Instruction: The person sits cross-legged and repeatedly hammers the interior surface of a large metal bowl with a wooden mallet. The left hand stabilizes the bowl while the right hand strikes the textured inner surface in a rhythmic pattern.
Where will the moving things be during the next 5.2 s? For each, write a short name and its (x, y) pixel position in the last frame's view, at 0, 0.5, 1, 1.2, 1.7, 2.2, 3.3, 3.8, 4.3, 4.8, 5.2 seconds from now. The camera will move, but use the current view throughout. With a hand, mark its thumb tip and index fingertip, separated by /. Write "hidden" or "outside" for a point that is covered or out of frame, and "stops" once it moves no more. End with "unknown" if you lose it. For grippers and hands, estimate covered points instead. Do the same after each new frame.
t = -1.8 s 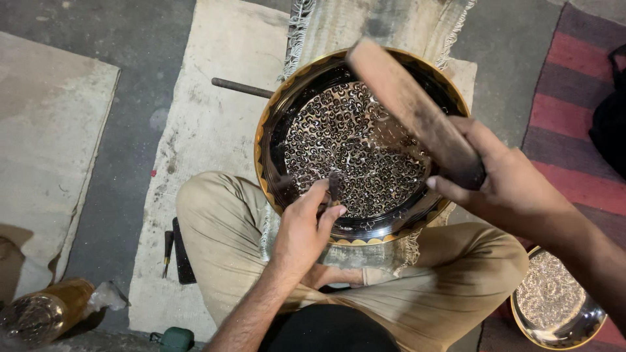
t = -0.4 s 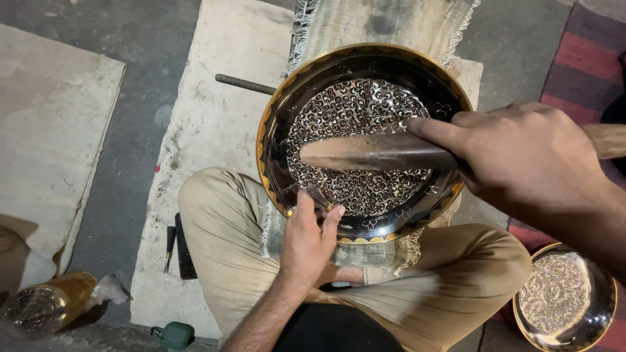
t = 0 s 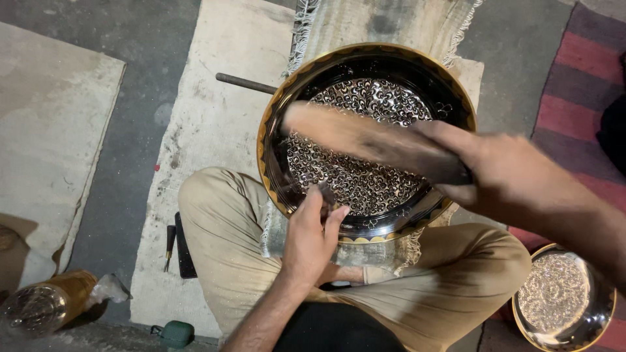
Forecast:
wooden mallet stick: (416, 154) (460, 200) (442, 270) (440, 274) (442, 250) (438, 211) (436, 154) (441, 170) (453, 235) (429, 273) (451, 195)
small metal engraving chisel: (326, 198) (363, 191) (380, 223) (382, 220) (363, 196) (356, 196) (326, 192) (340, 190) (370, 205) (374, 228) (327, 183)
left hand: (343, 209)/(326, 205) (363, 214)/(368, 183) (358, 234)/(384, 220) (358, 227)/(388, 220) (352, 217)/(365, 188) (356, 211)/(360, 183) (340, 208)/(326, 192) (348, 208)/(339, 182) (360, 221)/(371, 198) (352, 232)/(378, 226) (325, 207)/(324, 172)
right hand: (437, 192)/(421, 131) (480, 229)/(489, 193) (436, 297)/(465, 266) (429, 303)/(460, 277) (430, 281)/(459, 244) (453, 241)/(459, 202) (449, 187)/(429, 119) (452, 205)/(445, 143) (464, 265)/(472, 224) (423, 297)/(448, 270) (411, 220)/(436, 209)

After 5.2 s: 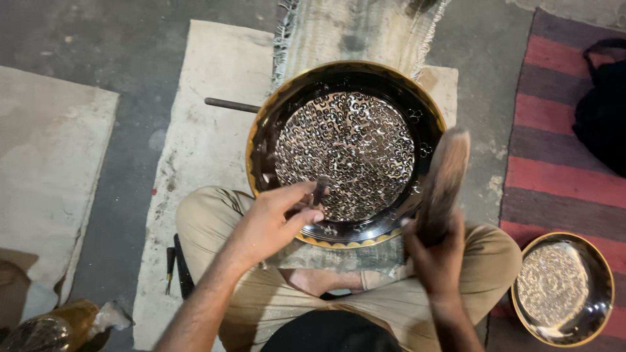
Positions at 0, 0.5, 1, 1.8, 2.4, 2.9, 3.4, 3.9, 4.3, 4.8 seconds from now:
wooden mallet stick: (440, 196) (465, 171) (447, 193) (436, 175) (456, 215) (453, 272) (429, 289) (462, 279) (451, 219) (442, 173)
small metal engraving chisel: (319, 194) (344, 198) (360, 199) (333, 199) (362, 200) (375, 222) (376, 240) (371, 224) (355, 202) (318, 202)
left hand: (319, 217)/(316, 183) (354, 219)/(347, 187) (357, 218)/(359, 189) (346, 212)/(331, 187) (359, 220)/(363, 192) (368, 234)/(388, 215) (357, 247)/(381, 236) (358, 236)/(379, 218) (351, 219)/(358, 193) (334, 212)/(317, 204)
right hand: (405, 223)/(427, 211) (437, 203)/(469, 177) (435, 232)/(448, 190) (448, 191)/(437, 149) (468, 240)/(474, 199) (444, 293)/(462, 273) (424, 311)/(448, 284) (425, 294)/(454, 284) (444, 252)/(458, 223) (439, 178)/(410, 144)

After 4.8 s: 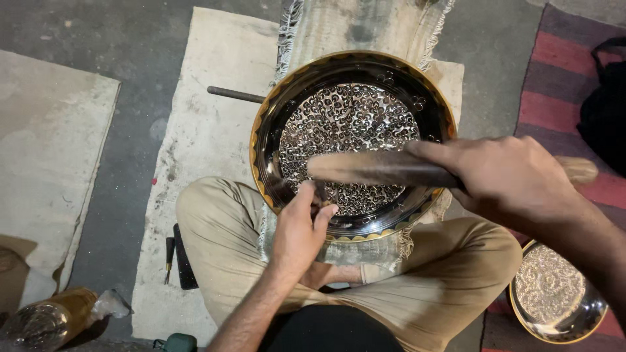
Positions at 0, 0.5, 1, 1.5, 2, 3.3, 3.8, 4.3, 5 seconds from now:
wooden mallet stick: (445, 169) (438, 176) (437, 160) (408, 147) (456, 149) (470, 257) (453, 283) (436, 239) (426, 152)
small metal engraving chisel: (319, 196) (331, 194) (331, 191) (322, 195) (319, 200) (377, 218) (377, 213) (360, 194) (335, 190)
left hand: (335, 205)/(317, 198) (344, 208)/(331, 192) (343, 208)/(330, 185) (339, 208)/(321, 201) (341, 208)/(322, 207) (366, 230)/(389, 214) (372, 225)/(392, 203) (355, 215)/(361, 187) (341, 212)/(333, 185)
right hand: (442, 174)/(413, 139) (449, 189)/(435, 150) (452, 185)/(421, 135) (422, 176)/(390, 122) (462, 148)/(421, 131) (444, 280)/(467, 265) (430, 304)/(464, 284) (426, 270)/(447, 237) (431, 193)/(433, 150)

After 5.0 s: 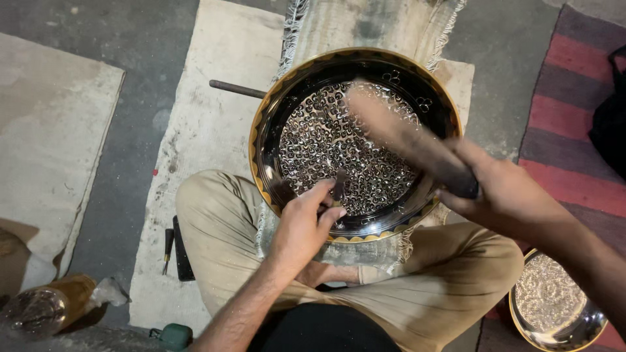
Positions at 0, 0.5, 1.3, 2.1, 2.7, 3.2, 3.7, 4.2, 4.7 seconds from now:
wooden mallet stick: (430, 154) (452, 166) (435, 166) (488, 221) (446, 268) (454, 275) (485, 161) (451, 218) (472, 213)
small metal engraving chisel: (336, 189) (317, 198) (336, 189) (364, 206) (378, 219) (374, 196) (327, 182) (356, 197) (345, 189)
left hand: (341, 211)/(334, 184) (336, 210)/(317, 202) (347, 208)/(335, 184) (358, 224)/(365, 195) (365, 236)/(384, 212) (362, 213)/(382, 189) (331, 206)/(332, 174) (356, 214)/(362, 184) (347, 209)/(352, 185)
right hand: (433, 196)/(437, 153) (452, 180)/(415, 142) (457, 196)/(444, 154) (465, 260)/(481, 235) (447, 299)/(467, 275) (423, 298)/(446, 288) (437, 192)/(467, 182) (436, 250)/(457, 218) (441, 249)/(462, 219)

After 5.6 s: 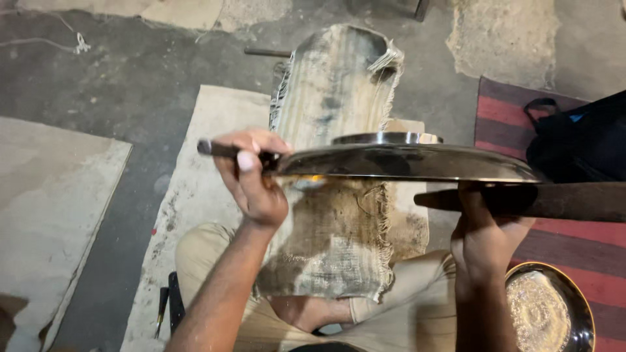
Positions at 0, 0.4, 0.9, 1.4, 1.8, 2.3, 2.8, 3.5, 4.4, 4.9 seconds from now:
large black engraved metal bowl with gold rim: (403, 161) (340, 182) (327, 195) stops
wooden mallet stick: (533, 200) (447, 175) (410, 185) (425, 190) (457, 264) (446, 261) (422, 244) (421, 221) (436, 253) (429, 298)
small metal engraving chisel: (235, 153) (226, 159) (233, 183) (215, 205) (296, 228) (338, 224) (342, 236) (324, 232) (352, 236) (363, 252)
left hand: (248, 154)/(252, 144) (235, 164)/(245, 157) (243, 187)/(250, 188) (223, 210)/(224, 197) (306, 239)/(305, 223) (340, 250)/(335, 219) (343, 250)/(343, 225) (334, 246)/(321, 226) (348, 254)/(354, 228) (347, 267)/(365, 247)
right hand: (468, 190)/(507, 177) (408, 203)/(430, 172) (395, 212)/(412, 176) (404, 217)/(427, 181) (427, 293)/(427, 277) (417, 293)/(431, 271) (414, 275)/(426, 249) (433, 235)/(410, 197) (441, 283)/(447, 243) (426, 331)/(448, 297)

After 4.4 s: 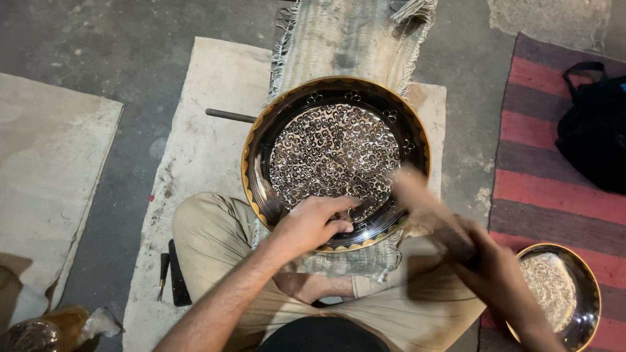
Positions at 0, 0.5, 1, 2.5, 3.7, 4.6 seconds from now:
wooden mallet stick: (445, 230) (432, 272) (417, 291) (419, 188) (408, 163) (387, 153)
small metal engraving chisel: (358, 210) (368, 227) (366, 241) (316, 205) (321, 204) (313, 213)
left hand: (353, 228)/(360, 202) (350, 240)/(371, 221) (346, 246)/(369, 239) (328, 219)/(314, 200) (334, 218)/(320, 208) (335, 219)/(315, 217)
right hand: (447, 261)/(458, 220) (426, 303)/(451, 272) (411, 309)/(434, 286) (436, 201)/(402, 165) (417, 182)/(395, 141) (411, 182)/(384, 133)

